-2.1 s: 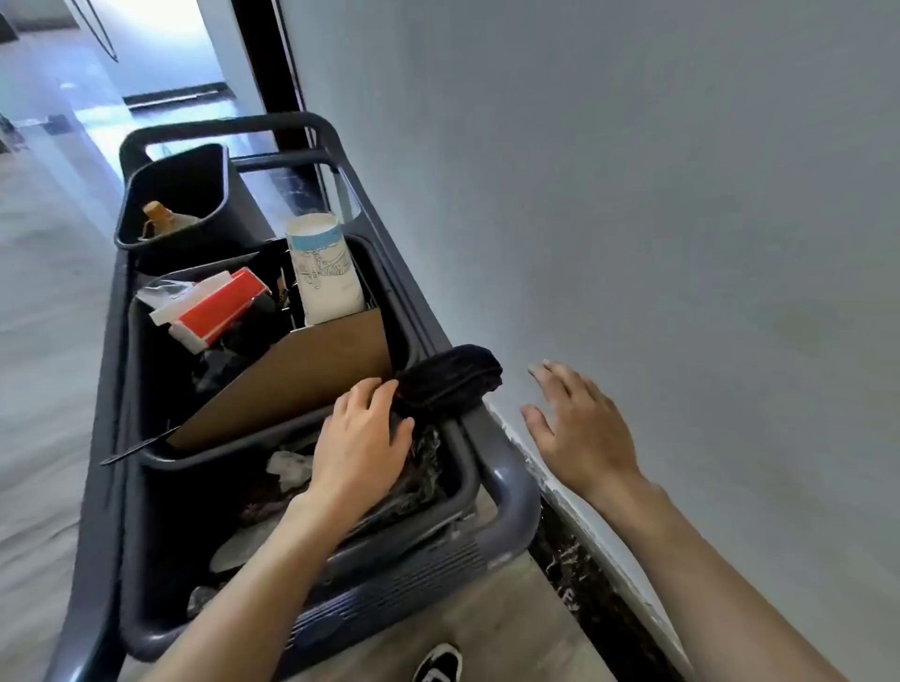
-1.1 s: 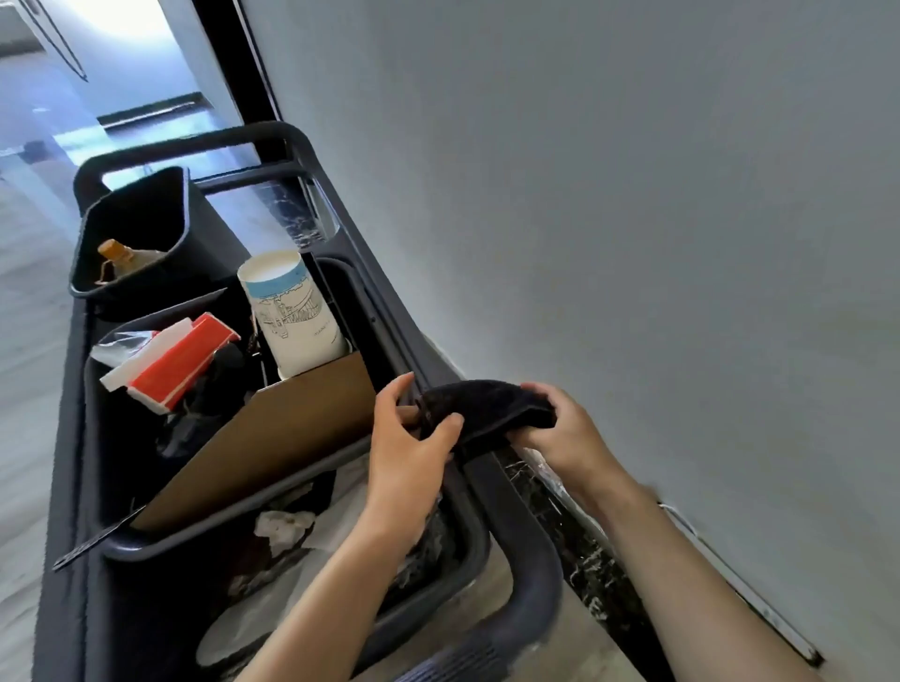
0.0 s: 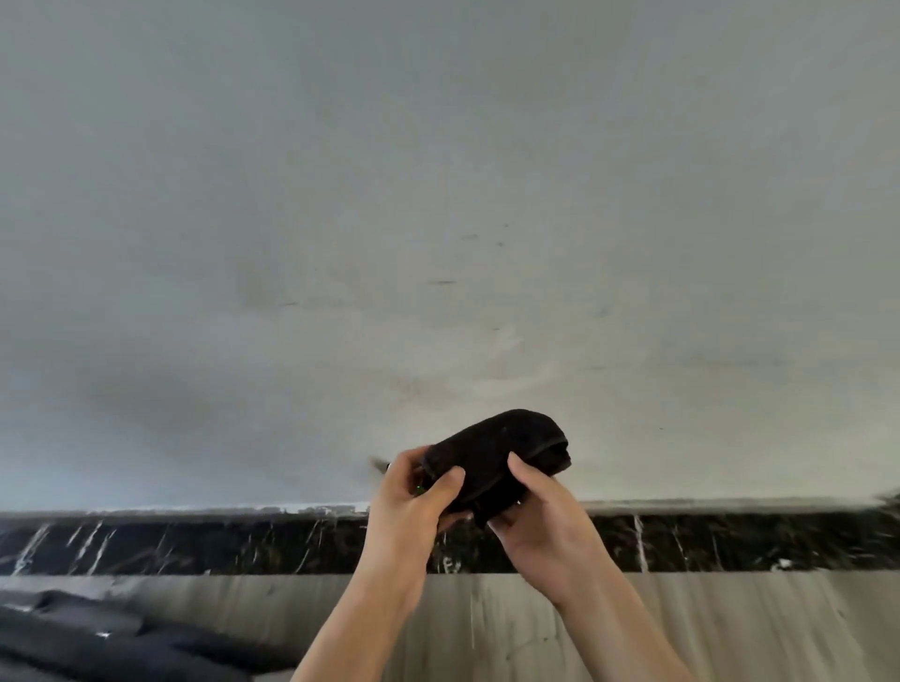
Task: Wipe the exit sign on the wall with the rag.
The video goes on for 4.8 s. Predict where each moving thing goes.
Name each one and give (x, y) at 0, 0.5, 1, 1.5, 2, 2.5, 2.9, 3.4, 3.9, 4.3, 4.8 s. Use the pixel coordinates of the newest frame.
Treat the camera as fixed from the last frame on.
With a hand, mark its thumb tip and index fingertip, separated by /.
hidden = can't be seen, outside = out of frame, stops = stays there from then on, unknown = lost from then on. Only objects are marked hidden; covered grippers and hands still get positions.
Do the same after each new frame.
black rag: (495, 458) (497, 472) (502, 486) (459, 466) (404, 470) (411, 476) (436, 472) (470, 472) (488, 472) (499, 511) (545, 484)
left hand: (454, 475)/(449, 459) (444, 468)/(445, 462) (426, 407)/(429, 385) (431, 397)/(431, 380) stops
right hand: (501, 463)/(488, 444) (498, 476)/(498, 456) (502, 490)/(505, 469) (457, 470)/(459, 459) (418, 488)/(407, 464) (426, 488)/(415, 472) (457, 488)/(442, 466) (486, 491)/(474, 464) (508, 493)/(495, 467) (508, 521)/(498, 503) (544, 481)/(556, 475)

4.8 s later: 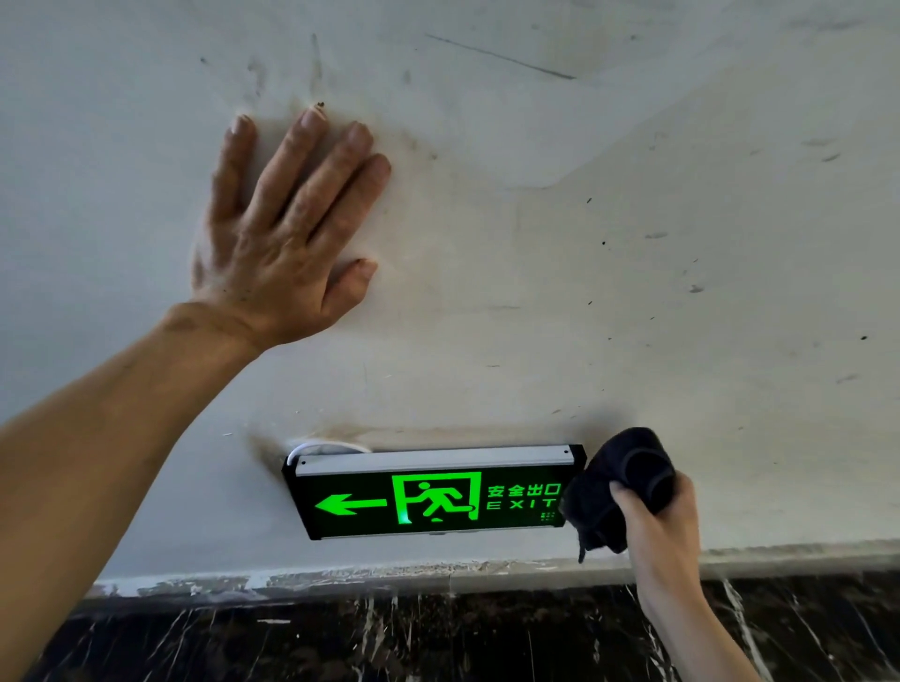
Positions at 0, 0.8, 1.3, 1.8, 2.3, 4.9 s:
black rag: (619, 485) (591, 477) (570, 522) (570, 558) (547, 551) (443, 574)
right hand: (613, 481)/(639, 464) (591, 485)/(602, 456) (576, 526)/(579, 507) (576, 565)/(572, 551) (547, 539)/(565, 522) (438, 575)/(462, 555)

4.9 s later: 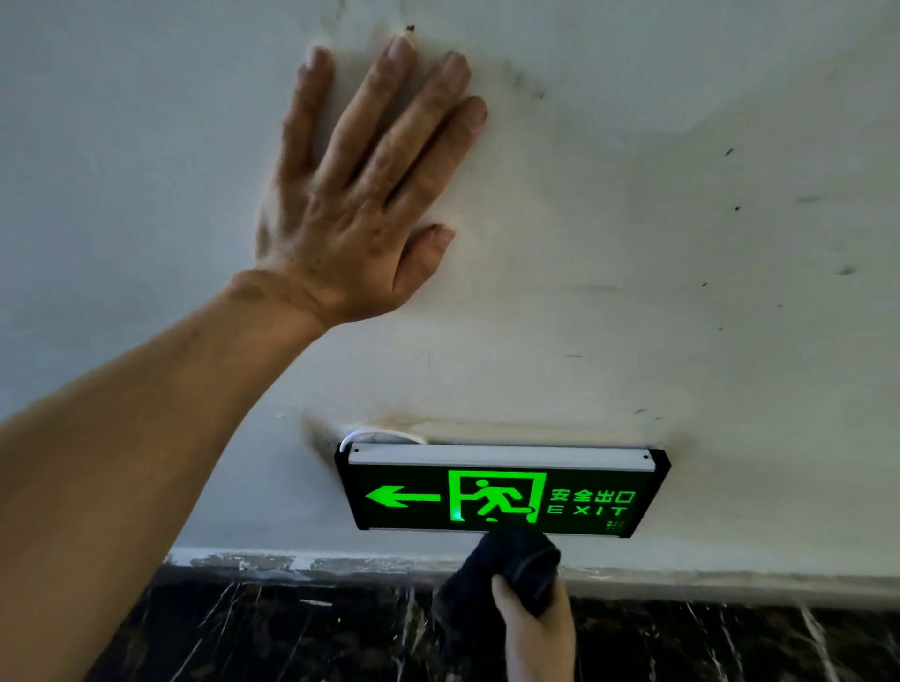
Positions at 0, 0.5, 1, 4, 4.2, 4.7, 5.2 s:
black rag: (499, 579) (656, 523) (555, 508) hidden hidden (629, 505) (569, 490)
right hand: (494, 580)/(520, 560) (637, 514)/(675, 511) (533, 513)/(551, 496) unknown

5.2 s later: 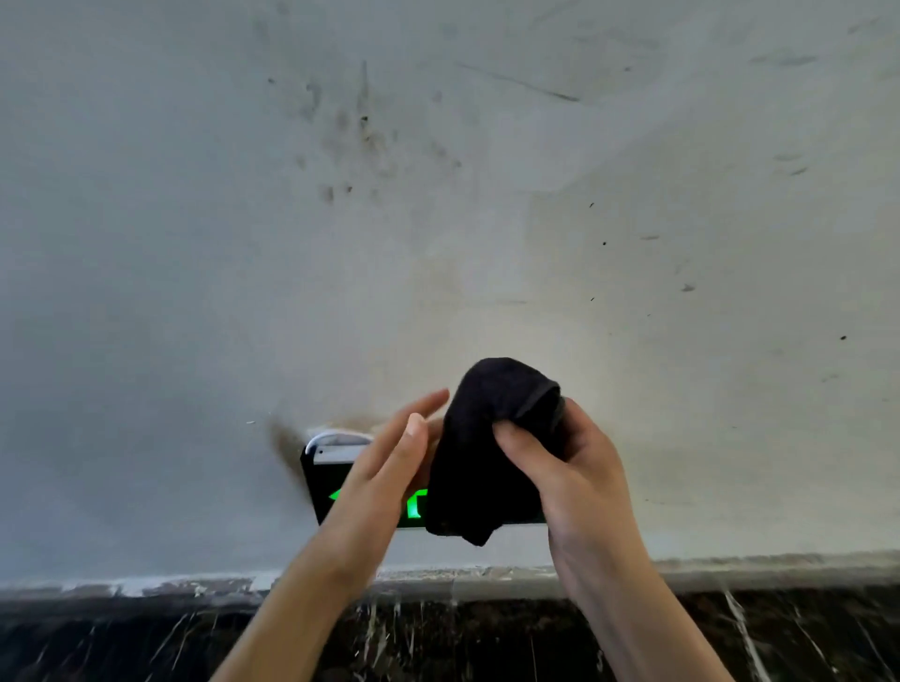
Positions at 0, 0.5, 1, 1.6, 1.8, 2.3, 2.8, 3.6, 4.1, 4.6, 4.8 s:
black rag: (487, 447) (364, 476) (232, 449) (290, 471) (294, 499) (305, 530) (334, 600) (427, 584) (473, 562) (487, 222) outside
left hand: (429, 418)/(456, 394) (342, 469)/(354, 443) (249, 465)/(210, 434) (300, 494)/(292, 469) (303, 523)/(306, 508) (301, 549)/(313, 531) (324, 596)/(335, 574) (430, 571)/(436, 520) (441, 620)/(438, 563) (382, 211)/(382, 235) outside
right hand: (496, 427)/(495, 402) (423, 320)/(454, 240) (419, 259)/(438, 180) (419, 259)/(435, 181) (420, 259)/(438, 182) (418, 261)/(436, 183) (420, 259)/(436, 182) (433, 534)/(420, 473) (500, 508)/(498, 490) (608, 197)/(599, 147) outside

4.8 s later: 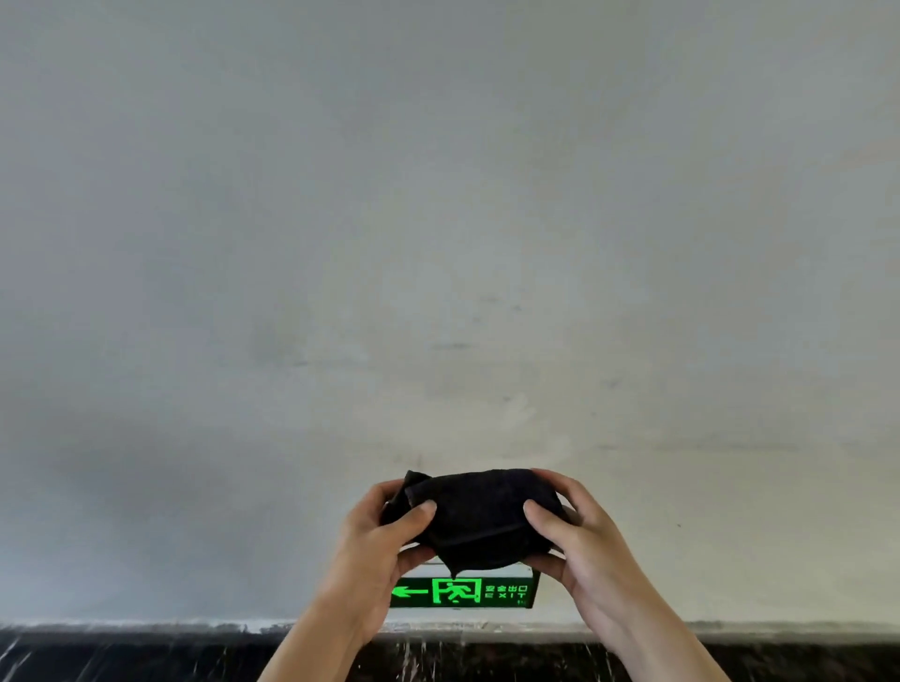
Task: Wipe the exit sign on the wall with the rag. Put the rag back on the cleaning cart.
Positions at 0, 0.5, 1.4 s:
black rag: (475, 516) (454, 497) outside
left hand: (428, 514)/(427, 495) (354, 483)/(361, 484) outside
right hand: (526, 510)/(523, 481) (520, 474)/(508, 426) outside

